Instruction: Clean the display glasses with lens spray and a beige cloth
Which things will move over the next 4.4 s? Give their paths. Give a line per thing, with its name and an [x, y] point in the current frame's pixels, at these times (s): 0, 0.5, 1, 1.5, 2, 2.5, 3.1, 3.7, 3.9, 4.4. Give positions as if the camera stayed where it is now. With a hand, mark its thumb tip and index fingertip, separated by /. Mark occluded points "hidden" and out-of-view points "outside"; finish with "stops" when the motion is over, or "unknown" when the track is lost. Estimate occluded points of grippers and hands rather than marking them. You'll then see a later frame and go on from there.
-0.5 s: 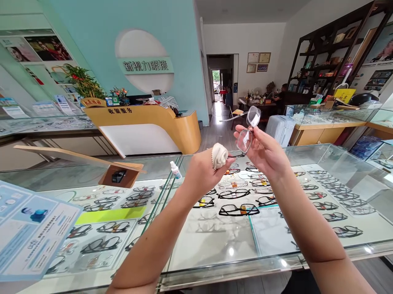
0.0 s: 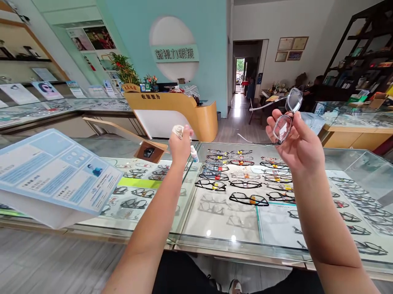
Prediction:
clear gray-framed eyeglasses: [288, 115] [288, 115] [283, 117] [269, 123] [242, 138] [246, 135] [257, 130] stops
beige cleaning cloth: [178, 131] [184, 152] [191, 147] [227, 130] [216, 131] [219, 132] [206, 126] [196, 144] [195, 146] [192, 145]
small white lens spray bottle: [194, 154] [193, 153] [195, 150] [220, 133] [222, 139] [226, 138] [213, 136] [200, 151] stops
left hand: [187, 125]/[191, 134] [202, 154]/[192, 154] [203, 150]/[197, 148] [218, 119]/[228, 137] [224, 127]/[222, 141] [229, 130]/[225, 141] [222, 129]/[214, 129] [206, 147]/[199, 146] [204, 149]/[200, 149] [202, 140]/[196, 148]
right hand: [294, 110]/[282, 119] [294, 113]/[285, 117] [289, 113]/[280, 119] [272, 119]/[272, 129] [242, 136]/[243, 145] [249, 131]/[250, 140] [260, 123]/[259, 132] stops

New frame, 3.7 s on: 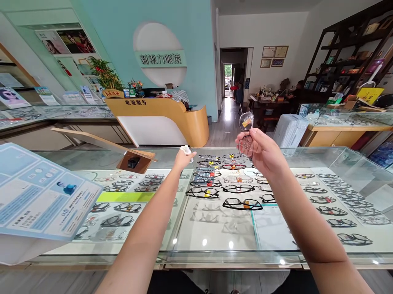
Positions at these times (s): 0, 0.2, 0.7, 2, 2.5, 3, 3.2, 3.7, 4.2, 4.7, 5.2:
clear gray-framed eyeglasses: [246, 134] [246, 134] [246, 134] [249, 133] [246, 134] [239, 135] [238, 135] [240, 135] [238, 136] [235, 138] [232, 136]
beige cleaning cloth: [185, 150] [185, 152] [181, 152] [228, 156] [229, 154] [234, 159] [232, 160] [232, 158] [232, 160] [226, 159] [228, 155]
left hand: [196, 153]/[189, 153] [195, 155]/[190, 156] [192, 146]/[186, 154] [232, 144]/[229, 152] [236, 145]/[234, 145] [243, 154]/[240, 151] [243, 153]/[236, 146] [244, 154]/[239, 144] [245, 156]/[237, 159] [236, 146]/[237, 146] [226, 139]/[230, 141]
right hand: [248, 127]/[249, 135] [248, 127]/[248, 134] [249, 127]/[249, 135] [249, 129]/[249, 138] [245, 131]/[246, 139] [243, 132]/[242, 139] [241, 133]/[240, 142] [240, 134]/[239, 140] [239, 134]/[239, 144] [234, 142]/[239, 150] [227, 148]/[234, 144]

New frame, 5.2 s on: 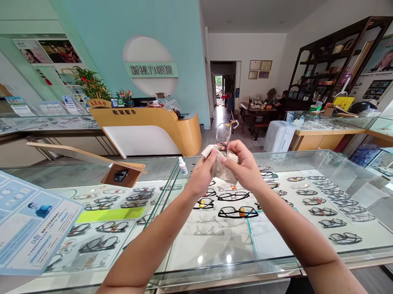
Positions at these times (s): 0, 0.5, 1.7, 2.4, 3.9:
clear gray-framed eyeglasses: [224, 145] [228, 143] [227, 146] [227, 144] [227, 164]
beige cleaning cloth: [221, 163] [221, 161] [218, 162] [217, 163] [211, 159]
left hand: [218, 148]/[223, 149] [228, 155]/[228, 147] [223, 153]/[226, 154] [228, 157]/[224, 161] [227, 158]/[219, 160]
right hand: [220, 157]/[226, 153] [229, 147]/[230, 152] [225, 153]/[230, 158] [225, 149]/[224, 152] [224, 160]/[224, 173]

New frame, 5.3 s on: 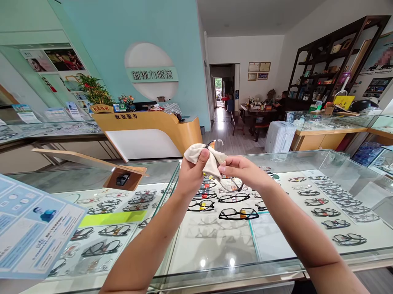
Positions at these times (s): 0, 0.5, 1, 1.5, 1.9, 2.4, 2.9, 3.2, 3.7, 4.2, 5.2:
clear gray-framed eyeglasses: [221, 166] [220, 166] [221, 157] [230, 155] [230, 162] [238, 170] [225, 137] [214, 133] [217, 129] stops
beige cleaning cloth: [206, 159] [207, 161] [203, 154] [194, 156] [189, 159] [203, 166] [179, 149] [174, 147] [182, 146] [184, 145] [185, 144]
left hand: [209, 149]/[209, 155] [220, 162]/[213, 164] [203, 146]/[207, 150] [197, 151]/[199, 164] [208, 154]/[208, 137] [230, 176]/[218, 150] [218, 149]/[185, 121] [207, 141]/[177, 121] [209, 138]/[186, 124] [207, 137]/[189, 124] [209, 137]/[189, 126]
right hand: [216, 168]/[219, 175] [219, 166]/[219, 175] [224, 160]/[227, 168] [235, 152]/[236, 161] [232, 155]/[236, 168] [235, 151]/[239, 176] [253, 143]/[255, 124] [232, 149]/[245, 125] [238, 140]/[250, 124] [242, 139]/[246, 123] [241, 139]/[244, 125]

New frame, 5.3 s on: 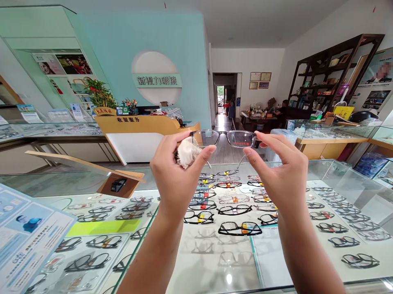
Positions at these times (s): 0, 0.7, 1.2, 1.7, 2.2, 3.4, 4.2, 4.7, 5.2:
left hand: [214, 146]/[193, 134] [215, 146]/[193, 132] [215, 147]/[195, 131] [216, 146]/[195, 136] [216, 146]/[196, 136] [218, 148]/[189, 129] [216, 146]/[189, 125] [217, 146]/[194, 124] [220, 147]/[193, 128]
right hand: [247, 149]/[251, 135] [241, 148]/[245, 139] [240, 149]/[244, 141] [244, 146]/[249, 133] [244, 146]/[250, 133] [241, 147]/[248, 127] [260, 140]/[256, 131] [262, 138]/[260, 135] [262, 137]/[261, 136]

